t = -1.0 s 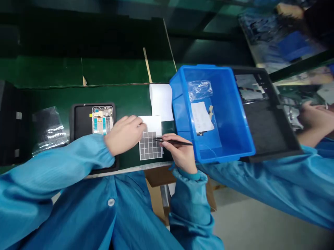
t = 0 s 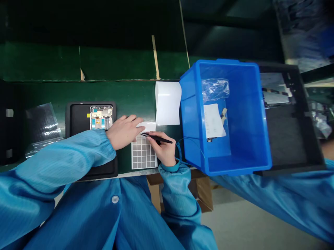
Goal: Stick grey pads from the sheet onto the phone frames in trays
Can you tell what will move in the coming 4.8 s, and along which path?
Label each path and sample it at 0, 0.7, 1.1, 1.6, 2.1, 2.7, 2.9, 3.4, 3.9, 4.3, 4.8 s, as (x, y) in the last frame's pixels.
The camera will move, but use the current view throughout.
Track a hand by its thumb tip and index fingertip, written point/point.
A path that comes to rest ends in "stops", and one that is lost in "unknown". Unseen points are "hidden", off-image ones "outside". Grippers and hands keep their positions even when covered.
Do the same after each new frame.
black tweezers: (158, 138) (157, 139) (157, 139) (157, 138) (164, 148) (117, 154) (114, 153) (122, 141) (105, 122) stops
small grey pad: hidden hidden hidden hidden (136, 143) (98, 153) (95, 153) (103, 142) (90, 125) stops
left hand: (134, 138)/(143, 128) (134, 138)/(143, 128) (134, 138)/(143, 128) (135, 138)/(143, 128) (130, 149)/(138, 130) (89, 154)/(92, 156) (86, 154)/(89, 156) (90, 135)/(87, 140) (81, 139)/(80, 146) (81, 140)/(80, 137) (82, 140)/(81, 137)
right hand: (148, 137)/(148, 134) (148, 138)/(148, 134) (148, 138)/(148, 134) (147, 137)/(148, 134) (149, 145)/(153, 143) (102, 156)/(107, 150) (98, 155)/(104, 150) (107, 139)/(113, 137) (89, 124)/(96, 123) stops

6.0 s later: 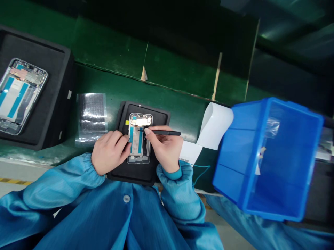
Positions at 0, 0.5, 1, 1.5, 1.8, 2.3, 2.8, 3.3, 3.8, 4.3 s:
black tweezers: (162, 132) (162, 132) (162, 132) (165, 135) (165, 134) (166, 134) (171, 163) (191, 178) (223, 183) (206, 165)
black tray with phone frame: (142, 142) (142, 142) (142, 142) (142, 142) (142, 142) (142, 142) (139, 148) (84, 113) (25, 104) (25, 104)
left hand: (128, 142)/(127, 139) (129, 142)/(130, 134) (132, 143)/(135, 128) (132, 142)/(138, 129) (130, 146)/(135, 134) (133, 143)/(137, 128) (116, 149)/(114, 136) (31, 119)/(24, 98) (25, 117)/outside (176, 154)/(181, 145)
right hand: (146, 129)/(149, 128) (146, 129)/(148, 128) (146, 130)/(149, 128) (150, 130)/(153, 129) (151, 130)/(153, 128) (153, 130)/(154, 127) (163, 157)/(164, 155) (177, 173)/(178, 167) (210, 175)/(212, 170) (193, 161)/(194, 157)

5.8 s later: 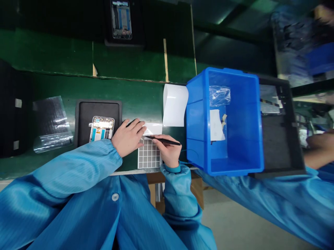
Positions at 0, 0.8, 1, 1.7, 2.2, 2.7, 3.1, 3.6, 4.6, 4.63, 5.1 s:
black tweezers: (163, 140) (127, 156) (123, 151) (125, 147) (115, 133) stops
small grey pad: (143, 138) (104, 155) (105, 153) (106, 147) (100, 132) stops
left hand: (142, 142)/(146, 128) (99, 153)/(99, 156) (94, 151)/(94, 155) (90, 139)/(88, 142) (91, 140)/(89, 147) (92, 143)/(90, 144) stops
right hand: (153, 139)/(155, 136) (115, 156)/(115, 152) (110, 154)/(112, 149) (111, 146)/(114, 143) (102, 132)/(105, 131) stops

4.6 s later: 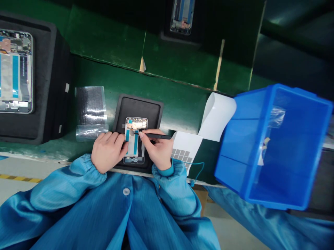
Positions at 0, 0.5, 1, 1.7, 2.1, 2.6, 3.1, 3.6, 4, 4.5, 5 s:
black tweezers: (154, 135) (155, 136) (155, 136) (154, 135) (156, 136) (155, 135) (155, 135) (154, 135) (154, 134) (154, 133) (162, 133)
left hand: (126, 141)/(122, 141) (127, 141)/(122, 141) (127, 143)/(131, 132) (127, 143)/(126, 130) (127, 143)/(127, 129) (127, 143)/(127, 129) (128, 143)/(127, 129) (127, 143)/(131, 131) (128, 143)/(128, 130) (127, 144)/(131, 132) (127, 142)/(133, 131)
right hand: (141, 133)/(142, 132) (141, 133)/(142, 132) (141, 133)/(142, 132) (141, 133)/(142, 132) (142, 133)/(143, 132) (141, 133)/(142, 131) (141, 133)/(142, 132) (140, 133)/(142, 132) (140, 132)/(141, 132) (140, 132)/(142, 131) (147, 130)/(150, 130)

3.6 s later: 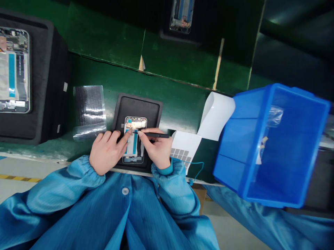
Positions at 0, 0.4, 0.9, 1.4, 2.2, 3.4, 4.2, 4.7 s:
black tweezers: (153, 134) (153, 134) (153, 132) (161, 132) (160, 132) (164, 134) (201, 166) (151, 147)
black tray with phone frame: (136, 132) (136, 132) (136, 132) (136, 132) (136, 132) (136, 132) (106, 112) outside
left hand: (126, 142)/(130, 131) (127, 143)/(127, 129) (126, 143)/(130, 131) (126, 142)/(133, 130) (126, 146)/(130, 133) (126, 151)/(126, 139) (69, 142)/(68, 124) unknown
right hand: (139, 132)/(141, 131) (139, 132)/(140, 131) (139, 131)/(141, 131) (146, 130)/(149, 129) (146, 129)/(149, 129) (151, 133)/(152, 131) (186, 161)/(184, 156) (138, 147)/(136, 141)

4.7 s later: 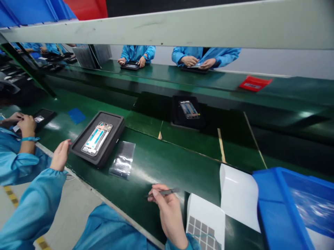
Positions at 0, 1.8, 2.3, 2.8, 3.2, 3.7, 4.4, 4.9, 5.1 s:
black tweezers: (163, 193) (190, 166) (149, 194) outside outside outside outside stops
black tray with phone frame: (187, 111) hidden (181, 129) (138, 180) (155, 193) stops
right hand: (153, 188)/(152, 186) (183, 161)/(181, 158) (144, 205)/(139, 199) outside outside outside (221, 238)/(222, 235) unknown

